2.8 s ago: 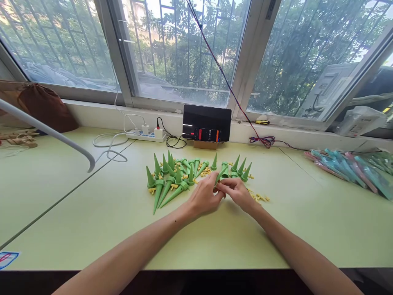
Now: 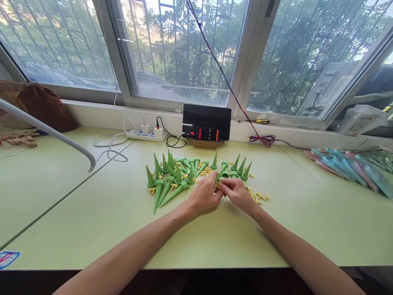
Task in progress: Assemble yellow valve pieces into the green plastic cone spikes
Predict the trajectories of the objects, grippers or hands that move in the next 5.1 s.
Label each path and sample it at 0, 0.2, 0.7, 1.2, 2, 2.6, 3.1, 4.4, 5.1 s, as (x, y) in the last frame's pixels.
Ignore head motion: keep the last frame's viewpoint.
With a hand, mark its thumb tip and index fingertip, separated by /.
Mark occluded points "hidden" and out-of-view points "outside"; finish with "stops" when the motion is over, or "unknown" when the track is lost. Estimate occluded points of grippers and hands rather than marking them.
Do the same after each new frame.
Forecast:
green plastic cone spike: (219, 177) (218, 177) (219, 177) (219, 173) (217, 173) (215, 174) (217, 178) (217, 179) (218, 187)
left hand: (221, 189)/(219, 185) (220, 189)/(219, 186) (220, 188)/(223, 182) (223, 185)/(222, 177) (220, 181)/(218, 180) (222, 182)/(221, 181) (221, 175)/(214, 190) (221, 175)/(214, 189) (218, 183)/(216, 180)
right hand: (217, 185)/(220, 195) (217, 185)/(222, 195) (217, 186)/(221, 193) (220, 178)/(221, 184) (223, 179)/(221, 181) (221, 181)/(220, 181) (220, 185)/(221, 189) (219, 186)/(223, 191) (224, 173)/(227, 184)

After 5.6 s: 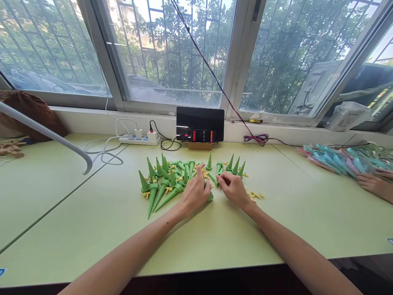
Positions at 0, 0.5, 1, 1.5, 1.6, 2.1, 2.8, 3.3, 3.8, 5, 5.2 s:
green plastic cone spike: (208, 191) (207, 193) (206, 189) (199, 187) (199, 187) (199, 187) (199, 187) (199, 187) hidden hidden hidden
yellow valve piece: hidden hidden hidden hidden hidden hidden (197, 175) (195, 173) (220, 174) (214, 177) (213, 177)
left hand: (207, 181)/(207, 168) (210, 182)/(208, 172) (208, 179)/(209, 176) (224, 201)/(220, 209) (225, 202)/(221, 211) (228, 211)/(218, 218) (225, 220)/(222, 223) (225, 215)/(218, 221) (221, 192)/(216, 200) (210, 179)/(213, 184) (211, 178)/(213, 185)
right hand: (217, 176)/(221, 187) (215, 178)/(220, 188) (214, 179)/(219, 190) (215, 191)/(213, 192) (216, 195)/(211, 194) (213, 186)/(210, 189) (198, 175)/(193, 176) (197, 173)/(194, 175) (220, 173)/(217, 175) (215, 175)/(214, 179) (215, 175)/(214, 179)

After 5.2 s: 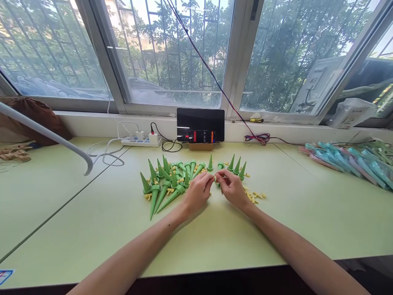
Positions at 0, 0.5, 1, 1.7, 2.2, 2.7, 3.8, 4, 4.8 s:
left hand: (213, 179)/(215, 186) (214, 179)/(214, 187) (210, 184)/(208, 192) (211, 188)/(209, 195) (214, 190)/(213, 189) (212, 184)/(215, 179) (210, 186)/(215, 179) stops

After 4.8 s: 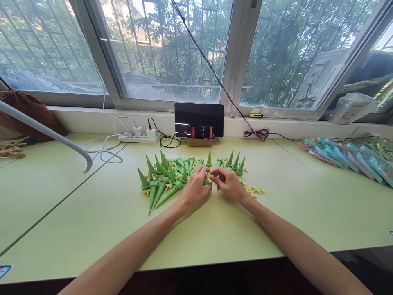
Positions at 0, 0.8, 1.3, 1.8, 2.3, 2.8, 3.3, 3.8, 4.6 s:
right hand: (210, 177)/(210, 177) (211, 175)/(211, 180) (211, 176)/(212, 179) (211, 175)/(212, 180) (211, 174)/(215, 182) (208, 178)/(217, 185) (209, 180)/(212, 180) (209, 180)/(216, 185) (209, 179)/(214, 184)

